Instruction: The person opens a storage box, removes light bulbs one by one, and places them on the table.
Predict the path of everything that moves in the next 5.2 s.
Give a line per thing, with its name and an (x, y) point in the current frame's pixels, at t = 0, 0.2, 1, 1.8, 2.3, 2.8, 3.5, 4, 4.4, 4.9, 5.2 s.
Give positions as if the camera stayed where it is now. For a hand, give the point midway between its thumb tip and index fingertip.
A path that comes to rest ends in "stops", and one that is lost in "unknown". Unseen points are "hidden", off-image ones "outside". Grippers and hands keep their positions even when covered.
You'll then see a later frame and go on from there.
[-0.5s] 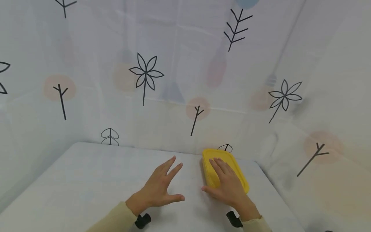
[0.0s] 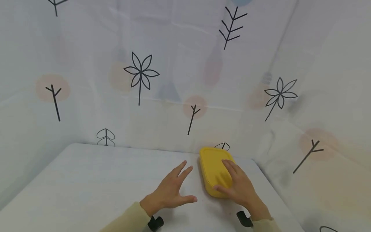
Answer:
yellow plastic storage box: (221, 179) (221, 179) (221, 179) (222, 179) (222, 179) (222, 179) (214, 179) (209, 178) (204, 178) (196, 177) (192, 176)
yellow plastic lid: (221, 169) (221, 169) (221, 169) (223, 169) (222, 169) (222, 169) (215, 169) (209, 169) (205, 169) (197, 168) (192, 167)
left hand: (200, 183) (204, 182) (212, 177) (218, 178) (217, 178) (217, 178) (208, 178) (203, 178) (198, 178) (190, 177) (185, 176)
right hand: (224, 174) (228, 173) (237, 177) (242, 179) unknown

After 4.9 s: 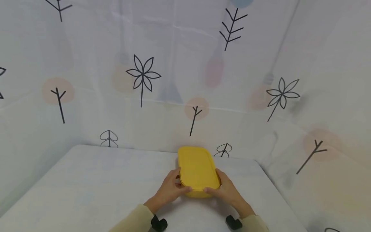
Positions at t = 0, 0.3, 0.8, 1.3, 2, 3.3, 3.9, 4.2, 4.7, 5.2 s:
yellow plastic storage box: (198, 178) (193, 177) (186, 176) (181, 175) (176, 175) stops
yellow plastic lid: (198, 168) (194, 167) (186, 166) (181, 166) (176, 165) (175, 165) (176, 164) (177, 162) (183, 159) (194, 160)
left hand: (192, 177) (187, 177) (178, 176) (173, 176) (167, 175) (167, 175) (167, 175) (168, 173) (174, 170) (186, 169)
right hand: (216, 178) (211, 177) (203, 176) (198, 175) (192, 175) (190, 175) (191, 174) (194, 172) (199, 169) (211, 171)

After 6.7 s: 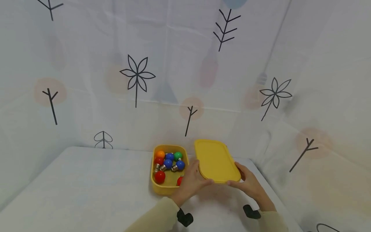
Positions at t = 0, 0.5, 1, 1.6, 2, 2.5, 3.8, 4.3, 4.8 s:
yellow plastic lid: (217, 161) (221, 164) (219, 170) (218, 173) (218, 176) stops
left hand: (214, 170) (219, 172) (218, 178) (217, 183) (216, 186) (216, 185) (209, 177) (192, 168) (186, 169)
right hand: (237, 172) (242, 173) (240, 177) (239, 182) (238, 185) (238, 182) (228, 173) (220, 174) (206, 174)

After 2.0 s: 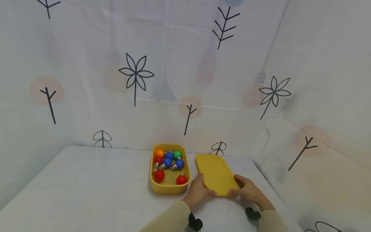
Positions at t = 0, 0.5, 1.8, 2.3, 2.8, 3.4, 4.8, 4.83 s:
left hand: (215, 185) (215, 184) (208, 175) (191, 166) (185, 168) (187, 172) (188, 175) (188, 175)
right hand: (237, 184) (238, 181) (227, 172) (219, 173) (206, 172) (194, 172) (191, 175) (191, 174)

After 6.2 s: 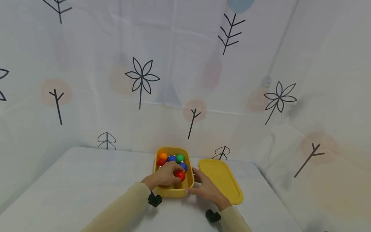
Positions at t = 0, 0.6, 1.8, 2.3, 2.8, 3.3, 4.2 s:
red light bulb: (180, 175) (168, 168) (145, 165) (145, 168) stops
left hand: (188, 177) (175, 169) (152, 166) (152, 169) (151, 169) (150, 169) (162, 171)

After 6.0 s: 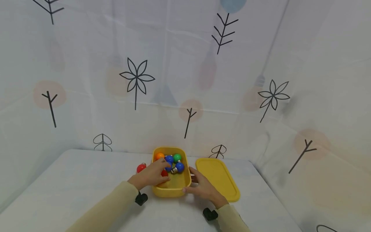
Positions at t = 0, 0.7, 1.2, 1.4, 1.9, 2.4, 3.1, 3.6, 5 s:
red light bulb: (164, 174) (166, 174) (167, 174) (167, 174) (168, 173) (168, 167) (148, 162) (135, 162) (132, 168)
left hand: (176, 175) (176, 177) (176, 179) (175, 179) (177, 177) (177, 170) (158, 164) (144, 164) (140, 170)

